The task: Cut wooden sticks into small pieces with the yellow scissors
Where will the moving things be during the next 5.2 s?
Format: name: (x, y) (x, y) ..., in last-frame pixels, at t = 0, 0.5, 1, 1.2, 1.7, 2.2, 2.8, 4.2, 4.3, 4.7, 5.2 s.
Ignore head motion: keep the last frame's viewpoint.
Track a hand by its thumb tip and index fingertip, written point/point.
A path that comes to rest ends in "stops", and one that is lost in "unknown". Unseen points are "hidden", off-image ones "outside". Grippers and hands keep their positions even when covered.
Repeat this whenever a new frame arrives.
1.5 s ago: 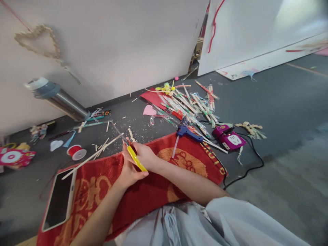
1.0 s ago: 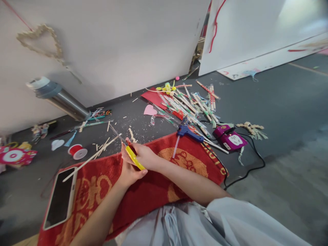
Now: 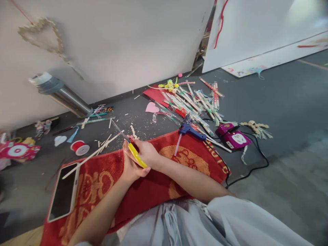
yellow-handled scissors: (130, 144) (134, 139) (135, 140) (136, 139) (137, 139) (138, 140) (137, 140) (141, 134) (140, 134) (133, 144) (132, 143)
long wooden stick: (93, 155) (106, 144) (112, 145) (113, 147) (113, 149) (115, 148) (115, 148) (112, 139) (108, 138) (96, 155) (95, 154)
left hand: (148, 168)/(129, 139) (138, 155)/(128, 139) (117, 146)/(118, 139) (113, 147)/(117, 142) (116, 147)/(120, 142) (117, 146)/(120, 141) (118, 146)/(120, 143) (134, 155)/(131, 150) (144, 159)/(132, 144) (158, 169)/(131, 140) (156, 167)/(132, 140)
right hand: (123, 152)/(128, 148) (130, 145)/(137, 143) (130, 146)/(139, 138) (129, 149)/(136, 135) (131, 152)/(138, 136) (133, 147)/(138, 136) (131, 149)/(139, 138) (132, 139)/(143, 142) (132, 137)/(141, 145) (123, 150)/(129, 152) (122, 150)/(129, 153)

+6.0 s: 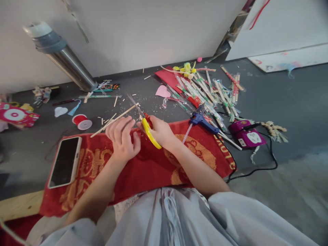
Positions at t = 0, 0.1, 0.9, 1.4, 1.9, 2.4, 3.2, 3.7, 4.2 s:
yellow-handled scissors: (143, 119) (143, 120) (144, 122) (145, 123) (144, 123) (144, 123) (139, 111) (140, 114) (140, 114)
long wooden stick: (115, 120) (119, 121) (119, 130) (120, 129) (121, 129) (122, 127) (123, 117) (121, 119) (121, 121)
left hand: (136, 134)/(132, 120) (130, 128)/(124, 113) (125, 124)/(129, 121) (123, 128)/(130, 120) (123, 127)/(129, 120) (126, 124)/(129, 120) (125, 113)/(130, 112) (122, 116)/(128, 114) (124, 116)/(131, 117)
right hand: (134, 124)/(146, 128) (135, 125)/(147, 126) (137, 131)/(144, 119) (137, 131)/(145, 121) (138, 130)/(145, 120) (138, 129)/(147, 120) (132, 118)/(148, 115) (131, 121)/(143, 114) (134, 124)/(144, 112)

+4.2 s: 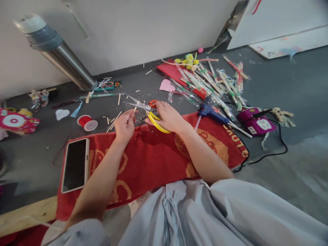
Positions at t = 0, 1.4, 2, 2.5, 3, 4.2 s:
yellow-handled scissors: (149, 110) (144, 110) (141, 111) (144, 107) (146, 113) (150, 117)
long wooden stick: (129, 118) (104, 111) (99, 112) (105, 107) (124, 121) (119, 118)
left hand: (132, 113)/(138, 113) (162, 140)/(140, 108) (162, 136)/(141, 108) (152, 132)/(137, 109) (135, 114)/(133, 106) (126, 115)/(131, 113)
right hand: (144, 120)/(151, 108) (134, 115)/(138, 125) (132, 115)/(136, 123) (136, 109)/(143, 120) (140, 118)/(153, 117) (146, 124)/(160, 119)

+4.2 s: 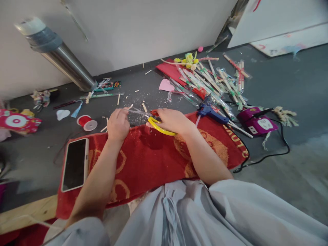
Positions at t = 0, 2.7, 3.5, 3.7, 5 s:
yellow-handled scissors: (149, 117) (162, 95) (157, 101) (151, 110) (147, 117)
long wooden stick: (117, 118) (133, 124) (123, 121) (121, 122) (128, 124)
left hand: (125, 115)/(130, 113) (147, 127)/(145, 130) (132, 116)/(135, 113) (128, 116)/(130, 111) (134, 116)/(133, 113)
right hand: (144, 124)/(158, 118) (155, 97)/(155, 109) (150, 104)/(158, 112) (145, 117)/(157, 111) (141, 124)/(154, 115)

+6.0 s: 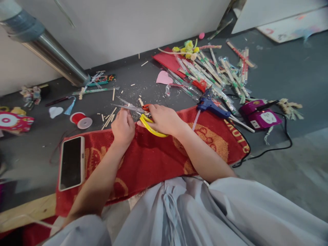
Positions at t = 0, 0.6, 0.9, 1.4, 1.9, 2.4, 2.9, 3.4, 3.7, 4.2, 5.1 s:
yellow-handled scissors: (142, 113) (144, 105) (145, 102) (137, 108) (136, 107) (141, 103) (144, 105) (145, 108) stops
long wooden stick: (123, 120) (117, 111) (110, 100) (98, 108) (96, 108) (109, 104) (118, 113) stops
left hand: (128, 113)/(129, 109) (132, 116)/(122, 103) (152, 135)/(137, 107) (158, 139)/(139, 104) (158, 136)/(138, 104) (135, 122)/(133, 106) (128, 111)/(125, 105) (124, 111)/(125, 112) stops
right hand: (135, 123)/(148, 110) (137, 110)/(149, 107) (136, 105)/(145, 112) (129, 111)/(131, 116) (127, 111)/(132, 118) (133, 108)/(145, 111) (137, 112)/(150, 104) (138, 118)/(147, 105) stops

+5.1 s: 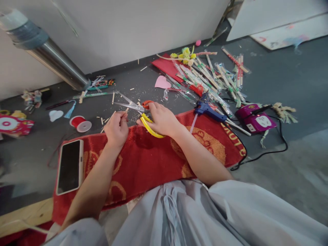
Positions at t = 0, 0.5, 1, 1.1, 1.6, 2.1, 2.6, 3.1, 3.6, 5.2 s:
yellow-handled scissors: (142, 111) (142, 112) (142, 113) (142, 112) (143, 112) (141, 113) (143, 113) (143, 112) (143, 113) (135, 110)
long wooden stick: (117, 120) (116, 120) (116, 120) (116, 120) (116, 121) (116, 121) (117, 122) (117, 122) (118, 122) (100, 104)
left hand: (124, 114)/(126, 116) (124, 115)/(126, 117) (125, 114)/(125, 116) (124, 115)/(125, 115) (124, 116)/(126, 115) (124, 115)/(126, 116) (125, 115)/(127, 115) (126, 115)/(127, 115) (125, 115)/(128, 114) (147, 138)/(137, 103)
right hand: (136, 121)/(146, 109) (136, 119)/(145, 109) (135, 121)/(145, 109) (135, 122)/(145, 109) (135, 122)/(145, 110) (136, 119)/(146, 110) (135, 124)/(145, 110) (136, 122)/(144, 110) (136, 123)/(144, 110) (130, 127)/(134, 121)

